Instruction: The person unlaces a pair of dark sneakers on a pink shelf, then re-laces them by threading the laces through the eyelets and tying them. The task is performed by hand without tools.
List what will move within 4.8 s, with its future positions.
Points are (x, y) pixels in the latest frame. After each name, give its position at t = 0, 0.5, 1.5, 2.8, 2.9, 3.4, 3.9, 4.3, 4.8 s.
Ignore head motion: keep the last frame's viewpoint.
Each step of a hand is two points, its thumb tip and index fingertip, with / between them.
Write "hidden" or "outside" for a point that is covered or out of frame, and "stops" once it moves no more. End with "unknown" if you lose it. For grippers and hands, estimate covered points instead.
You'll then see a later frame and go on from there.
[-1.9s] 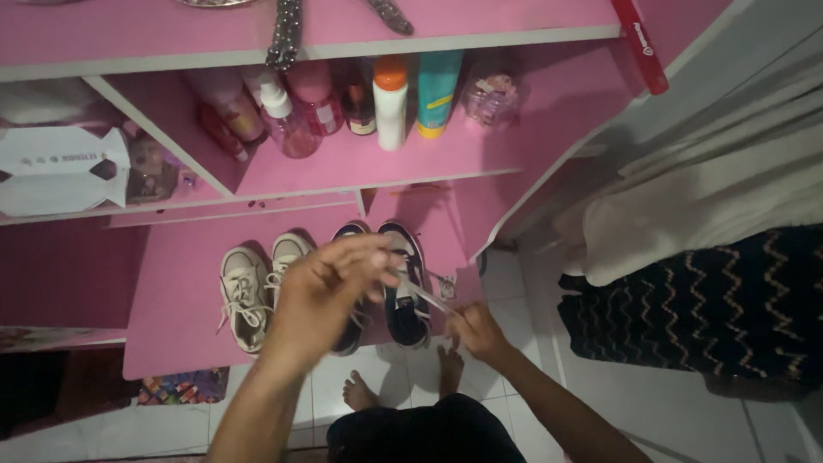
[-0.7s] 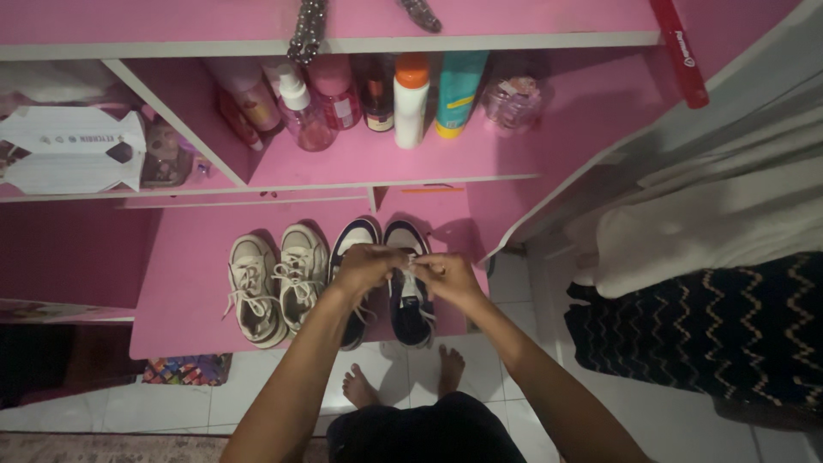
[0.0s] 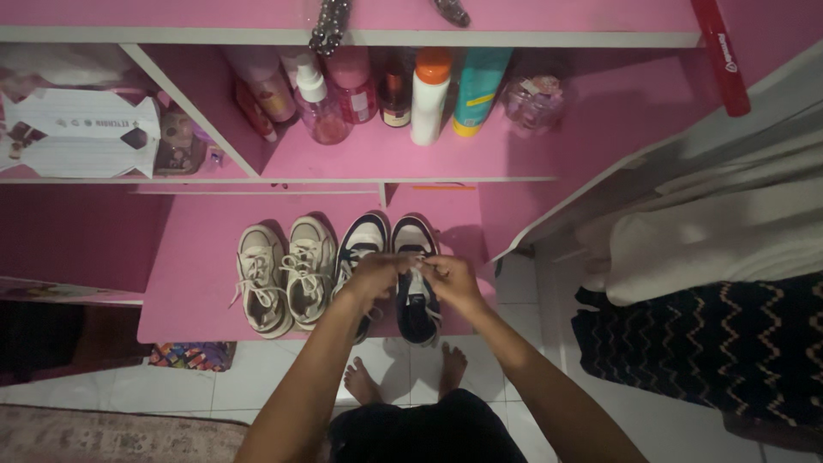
white shoelace: (419, 264) (414, 267) (399, 273) (414, 267) (414, 259) (386, 241) (426, 259) (537, 258) (439, 283)
left hand: (412, 258)/(416, 259) (407, 262)/(405, 265) (384, 279)/(385, 272) (396, 259)/(393, 263) (393, 255)/(392, 257) (376, 235)/(378, 229) (392, 301)/(375, 269) (391, 300)/(375, 271) (403, 261)/(413, 273)
right hand: (419, 265)/(418, 265) (418, 268)/(417, 271) (407, 277)/(406, 276) (428, 258)/(427, 245) (429, 256)/(426, 239) (395, 239)/(397, 245) (444, 222)/(432, 240) outside/(747, 168) (463, 283)/(472, 288)

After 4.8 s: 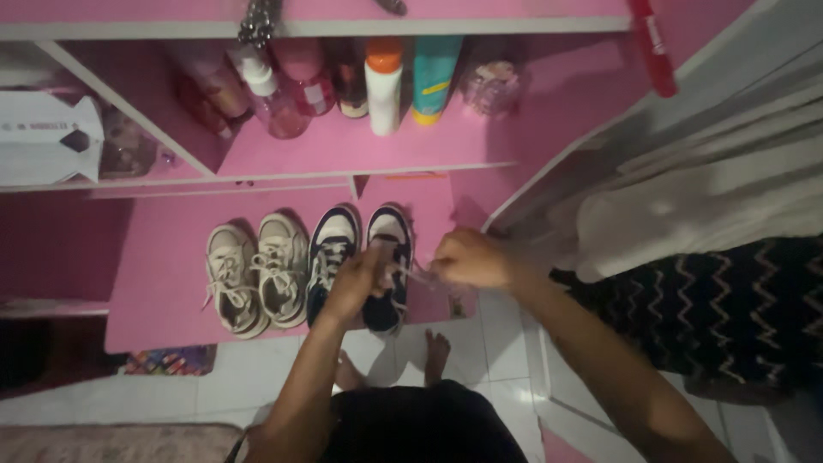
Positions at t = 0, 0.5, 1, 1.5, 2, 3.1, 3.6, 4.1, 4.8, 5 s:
white shoelace: (414, 271) (401, 259) (399, 258) (396, 257) (390, 257) (391, 255) (388, 256) (389, 257) (388, 258) (397, 260)
left hand: (378, 251)/(390, 262) (400, 254)/(403, 256) (384, 257)/(391, 261) (390, 264)/(386, 266) (385, 274)/(390, 262) (381, 275)/(386, 267) (376, 269)/(390, 260) (384, 267)/(397, 264) (390, 272)/(399, 267) (381, 268)/(386, 273)
right hand: (435, 271)/(446, 275) (404, 261)/(421, 276) (410, 253)/(403, 261) (405, 261)/(407, 264) (398, 258)/(402, 263) (397, 258)/(402, 266) (398, 262)/(405, 265) (398, 268)/(402, 266) (399, 268)/(407, 269) (404, 272)/(421, 253)

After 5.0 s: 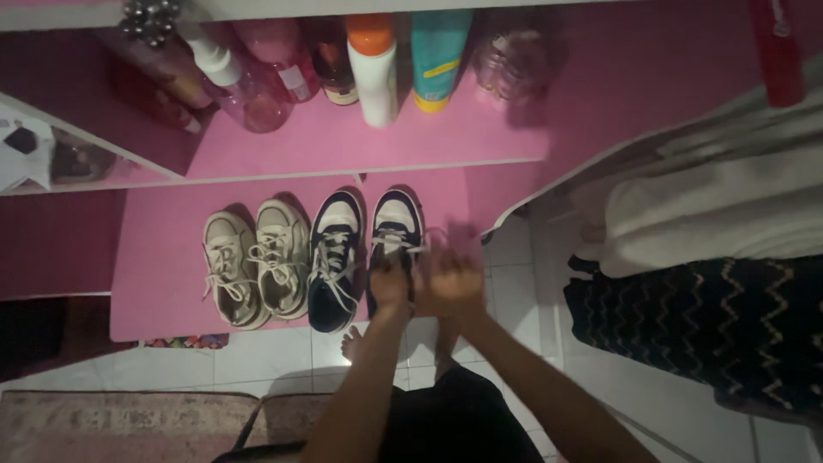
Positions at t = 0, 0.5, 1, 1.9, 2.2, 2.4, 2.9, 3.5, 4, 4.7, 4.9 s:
navy and white sneaker: (396, 253) (399, 259) (402, 260) (401, 263) (401, 262) (404, 264) (409, 270) (403, 264) (404, 261) (403, 264) (410, 269)
white shoelace: (411, 247) (404, 250) (403, 247) (397, 247) (400, 247) (404, 284) (410, 263) (400, 251) (405, 284) (400, 255) (412, 250)
left hand: (394, 256)/(400, 260) (401, 316)/(392, 304) (400, 280)/(396, 273) (403, 277)/(400, 263) (406, 282)/(400, 259) (407, 267)/(409, 252) (410, 245)/(405, 240) (412, 279)/(408, 263) (389, 362)/(390, 361) (400, 294)/(400, 291) (409, 254)/(411, 250)
right hand: (417, 267)/(436, 245) (416, 284)/(427, 281) (425, 290)/(433, 287) (416, 278)/(430, 287) (417, 284)/(432, 286) (420, 274)/(433, 288) (421, 287)/(433, 291) (412, 280)/(434, 290) (419, 280)/(430, 288) (427, 299)/(445, 301) (426, 298)/(436, 263)

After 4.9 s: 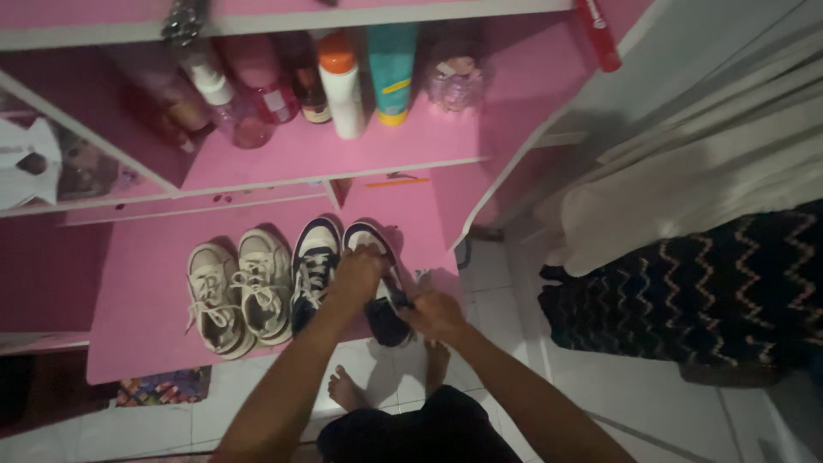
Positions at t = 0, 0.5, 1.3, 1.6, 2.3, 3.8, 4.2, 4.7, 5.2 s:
white shoelace: (383, 268) (389, 279) (374, 275) (376, 280) (393, 301) (377, 295) (374, 270) stops
left hand: (380, 271)/(382, 268) (381, 268)/(385, 259) (390, 310)/(374, 299) (399, 308)/(388, 306) (408, 349)/(401, 346) (344, 281)/(347, 277) (385, 281)/(380, 279) stops
right hand: (399, 309)/(406, 278) (399, 309)/(416, 315) (398, 320)/(418, 326) (415, 326)/(425, 332) (419, 319)/(427, 314) (380, 367)/(382, 339) (401, 309)/(408, 292) (405, 308)/(411, 302) (398, 306)/(408, 298)

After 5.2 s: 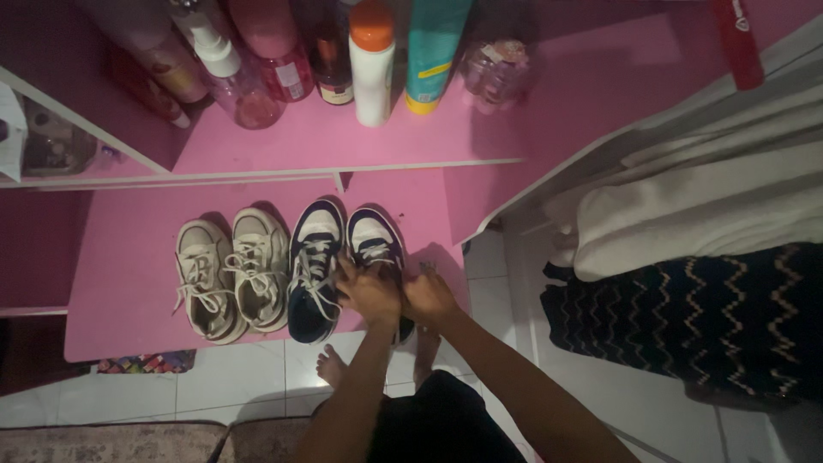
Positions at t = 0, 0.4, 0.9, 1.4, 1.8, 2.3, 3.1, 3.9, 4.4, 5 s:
navy and white sneaker: (379, 269) (381, 268) (384, 265) (381, 273) (381, 273) (383, 274) (381, 315) (385, 266) (380, 282) (380, 282)
white shoelace: (377, 257) (382, 265) (381, 254) (377, 257) (379, 259) (401, 270) (417, 218) (480, 272) (371, 268) (337, 220)
left hand: (386, 269)/(383, 264) (384, 269)/(384, 263) (388, 264)/(382, 258) (386, 271)/(378, 259) (391, 269)/(388, 259) (400, 238)/(402, 235) (372, 214)/(384, 203) (407, 298)/(400, 298) (374, 294)/(375, 253) (342, 266)/(334, 267)
right hand: (400, 297)/(411, 289) (404, 297)/(413, 289) (403, 295)/(410, 286) (408, 304)/(414, 304) (403, 299)/(408, 292) (398, 292)/(403, 295) (428, 240)/(420, 277) (561, 163)/(544, 248) (391, 249)/(413, 251) (328, 220)/(322, 174)

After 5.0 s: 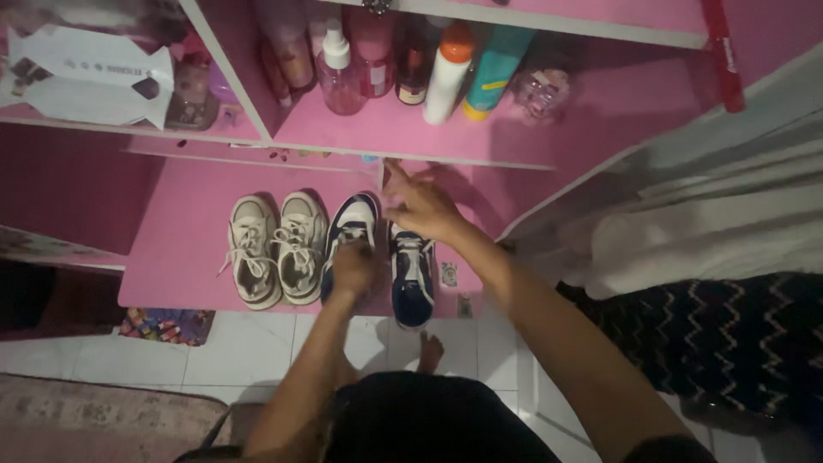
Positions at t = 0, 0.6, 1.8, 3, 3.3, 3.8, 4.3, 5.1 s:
navy and white sneaker: (411, 268) (412, 260) (416, 261) (415, 259) (409, 261) (411, 266) (410, 265) (440, 263)
white shoelace: (387, 212) (388, 218) (386, 226) (417, 242) (403, 240) (415, 253) (415, 288) (435, 295)
left hand: (381, 257)/(373, 257) (390, 247)/(386, 243) (402, 256)/(393, 244) (427, 311)/(433, 305) (401, 289)/(395, 287) (407, 276)/(395, 278) (421, 356)/(414, 361) (461, 328)/(450, 322)
right hand: (386, 207)/(386, 168) (410, 292)/(414, 283) (407, 299)/(408, 280) (415, 293)/(424, 298) (420, 285)/(435, 272) (415, 290)/(421, 293) (414, 292)/(419, 295) (439, 340)/(428, 325)

